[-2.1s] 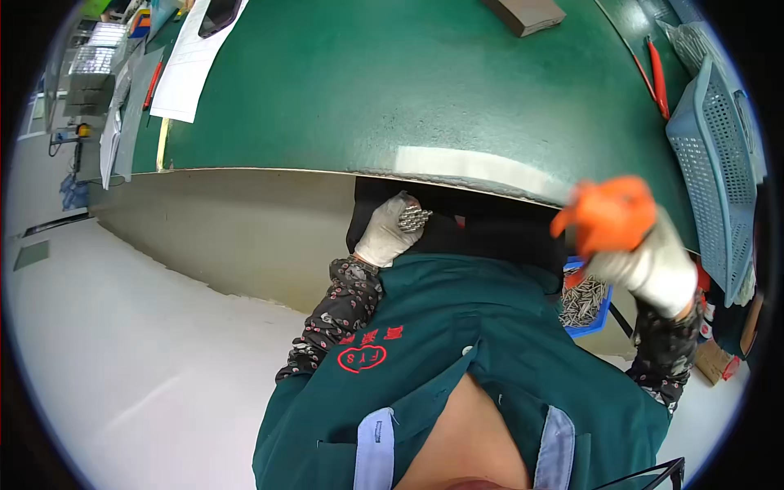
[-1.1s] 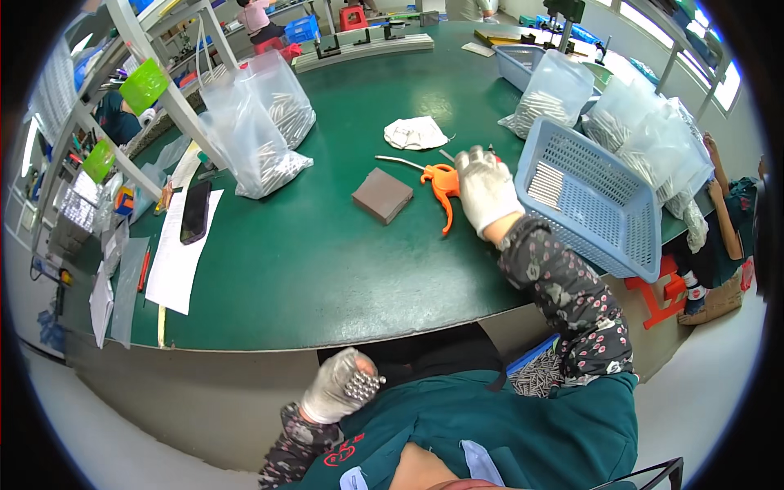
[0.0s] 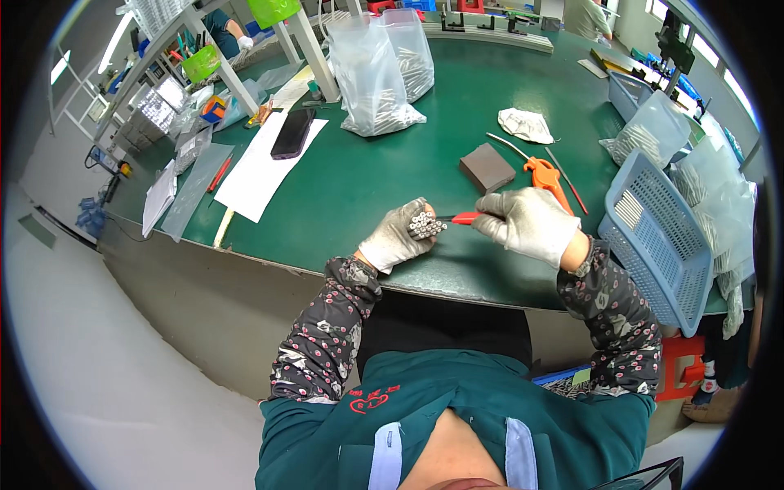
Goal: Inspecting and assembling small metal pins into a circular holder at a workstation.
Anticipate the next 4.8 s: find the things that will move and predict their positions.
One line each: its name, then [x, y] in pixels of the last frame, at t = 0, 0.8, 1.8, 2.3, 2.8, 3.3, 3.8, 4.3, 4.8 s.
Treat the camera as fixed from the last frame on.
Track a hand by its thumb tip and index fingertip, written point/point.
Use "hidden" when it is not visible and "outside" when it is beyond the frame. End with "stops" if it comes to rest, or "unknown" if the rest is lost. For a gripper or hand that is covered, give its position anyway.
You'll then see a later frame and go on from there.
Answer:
red utility knife: [469, 219] [455, 227] [452, 218] [446, 212] [491, 209] [492, 216] [502, 223] [513, 232] [513, 232]
bundle of metal pins: [425, 227] [425, 227] [425, 230] [427, 233] [423, 227] [423, 223] [418, 221] [413, 220] [408, 215]
left hand: [434, 244]/[432, 222] [437, 243]/[434, 224] [436, 245]/[435, 221] [438, 245]/[437, 223] [434, 247]/[431, 227] [434, 245]/[431, 225] [436, 246]/[432, 218] [426, 245]/[425, 206] [427, 243]/[422, 204]
right hand: [479, 219]/[485, 213] [463, 229]/[474, 224] [465, 223]/[473, 208] [463, 214]/[466, 196] [512, 217]/[508, 204] [516, 227]/[510, 217] [460, 229]/[463, 207] [416, 224]/[423, 202] [413, 222]/[419, 203]

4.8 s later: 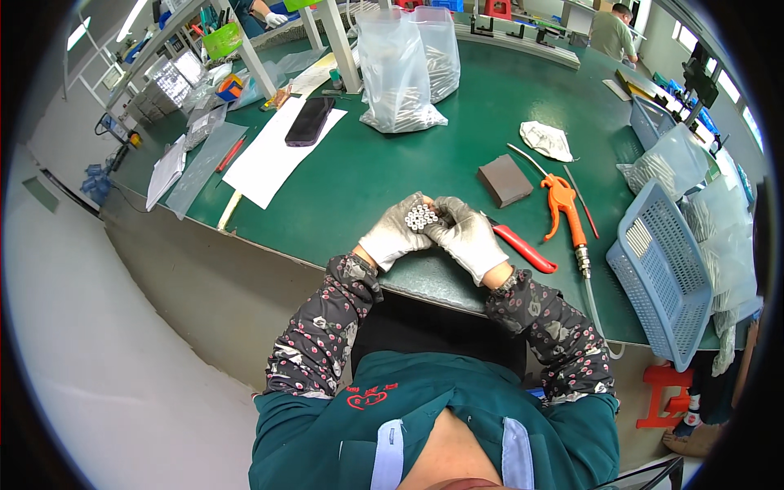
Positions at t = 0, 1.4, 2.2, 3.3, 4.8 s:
bundle of metal pins: [420, 217] [427, 221] [373, 106] hidden hidden
left hand: [437, 246]/[436, 207] [442, 239]/[443, 188] [390, 103]/[378, 81] [383, 50]/[389, 39] [464, 216]/[471, 207]
right hand: [426, 224]/[433, 206] [442, 203]/[440, 211] [429, 267]/[437, 265] [425, 281]/[432, 274] [611, 279]/[630, 239]

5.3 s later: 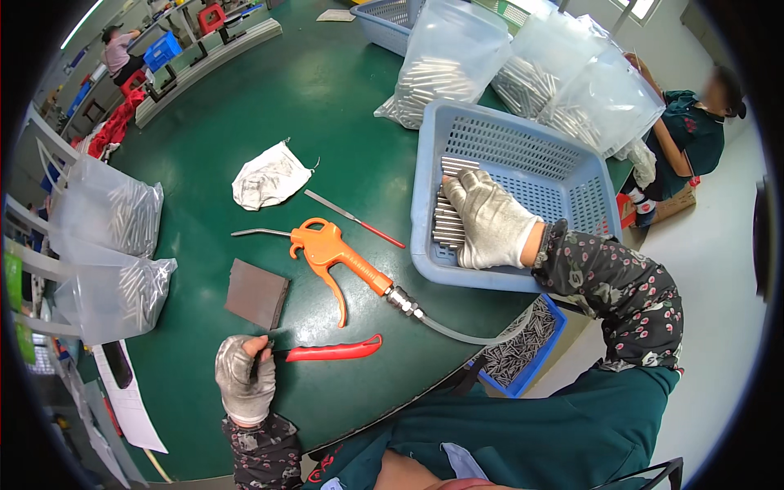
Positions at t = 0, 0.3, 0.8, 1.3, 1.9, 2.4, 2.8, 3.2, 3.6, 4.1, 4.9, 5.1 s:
bundle of metal pins: [450, 208] [449, 203] [455, 191] [470, 161] [421, 136] [238, 287] [251, 324] [263, 336] [285, 378] [322, 412] [319, 387] [315, 376]
left hand: [267, 350]/[262, 344] [271, 350]/[267, 343] [272, 342]/[267, 336] [271, 334]/[267, 327] [298, 325]/[295, 298] [268, 350]/[291, 360] [259, 350]/[255, 346] [281, 373]/[256, 361] [267, 394]/[247, 375] [333, 416]/[295, 372] [342, 414]/[310, 363] [335, 388]/[305, 349]
right hand: [462, 239]/[453, 179] [464, 223]/[453, 190] [464, 209]/[459, 197] [464, 186]/[465, 176] [404, 186]/[411, 175] [237, 318]/[235, 308] [247, 348]/[239, 334] [257, 354]/[246, 340] [273, 379]/[263, 375] [303, 417]/[296, 417] [272, 331]/[279, 377] [264, 342]/[284, 380]

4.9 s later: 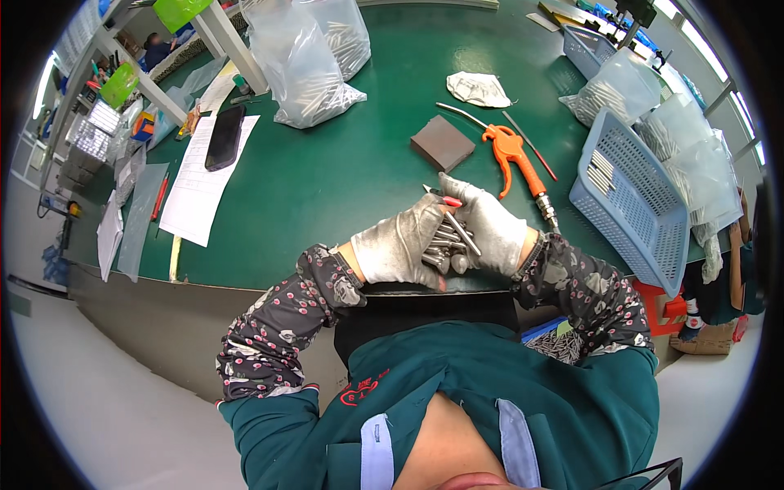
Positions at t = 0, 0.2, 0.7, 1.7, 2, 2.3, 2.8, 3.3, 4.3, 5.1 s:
bundle of metal pins: [445, 241] [445, 233] [435, 225] [402, 192] [397, 197] stops
left hand: [445, 277]/[458, 213] [447, 257]/[452, 207] [443, 245]/[443, 203] [424, 219]/[411, 180] [412, 218]/[397, 179] [418, 220]/[402, 173] [415, 226]/[395, 164] [416, 223]/[394, 154] [417, 225]/[379, 145] [415, 222]/[383, 146]
right hand: [441, 175]/[416, 215] [430, 177]/[425, 217] [427, 184]/[439, 233] [422, 191]/[417, 182] [414, 192]/[407, 181] [411, 195]/[405, 179] [413, 201]/[402, 178] [417, 197]/[405, 177] [417, 197]/[404, 181] [416, 197]/[412, 188]

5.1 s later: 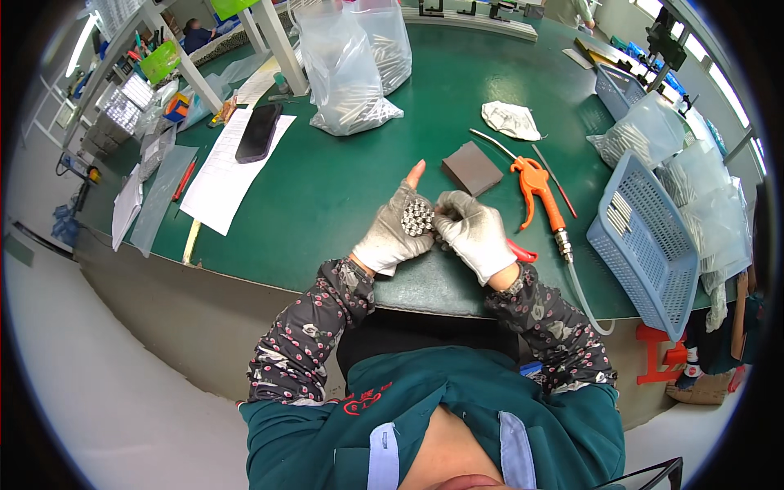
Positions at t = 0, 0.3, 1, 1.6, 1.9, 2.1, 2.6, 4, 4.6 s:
thin file with red handle: [555, 180] [555, 180] [554, 150] [553, 131] [475, 187] [434, 221] [438, 204] [439, 209] [453, 196]
left hand: [435, 242]/[414, 164] [434, 242]/[417, 166] [428, 246]/[425, 177] [435, 243]/[422, 164] [433, 246]/[434, 181] [433, 250]/[430, 178] [433, 249]/[424, 168] stops
right hand: [440, 219]/[437, 209] [441, 224]/[438, 214] [539, 166]/[536, 161] [559, 149]/[560, 147] [485, 184]/[481, 183] [441, 215]/[455, 208] [446, 193]/[457, 187] [447, 201]/[452, 195] [456, 193]/[466, 196]

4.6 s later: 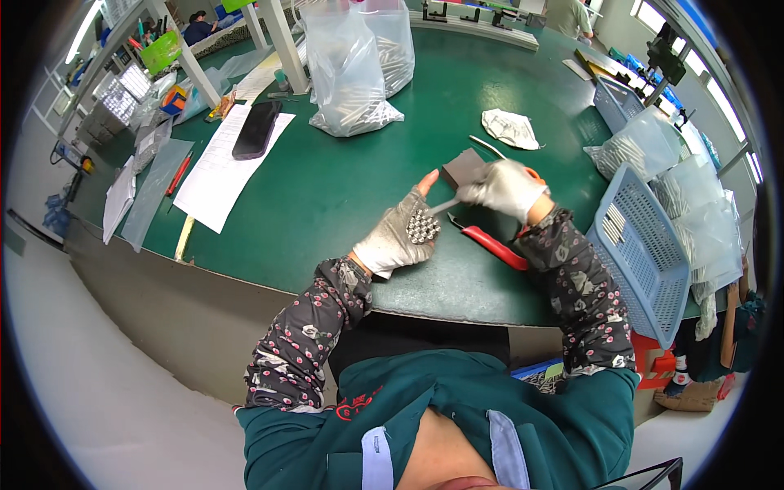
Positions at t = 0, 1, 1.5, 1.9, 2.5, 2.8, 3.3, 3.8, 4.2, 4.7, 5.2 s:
thin file with red handle: [453, 202] [461, 207] [460, 210] [458, 209] [435, 227] [439, 220] [434, 219] [448, 194] [435, 210] [450, 187] [461, 193]
left hand: [432, 250]/[428, 171] [431, 252]/[431, 175] [433, 252]/[436, 178] [433, 252]/[440, 181] [431, 253]/[436, 177] [433, 255]/[433, 174] [433, 254]/[432, 173] [432, 252]/[432, 173] stops
right hand: [456, 199]/[466, 203] [464, 207]/[468, 207] [469, 206]/[467, 205] [470, 201]/[469, 198] [454, 209]/[460, 206] [455, 209]/[465, 201] [442, 214]/[456, 199] [454, 188]/[460, 182] [446, 193]/[454, 189] [452, 181]/[460, 175] [472, 181]/[485, 180]

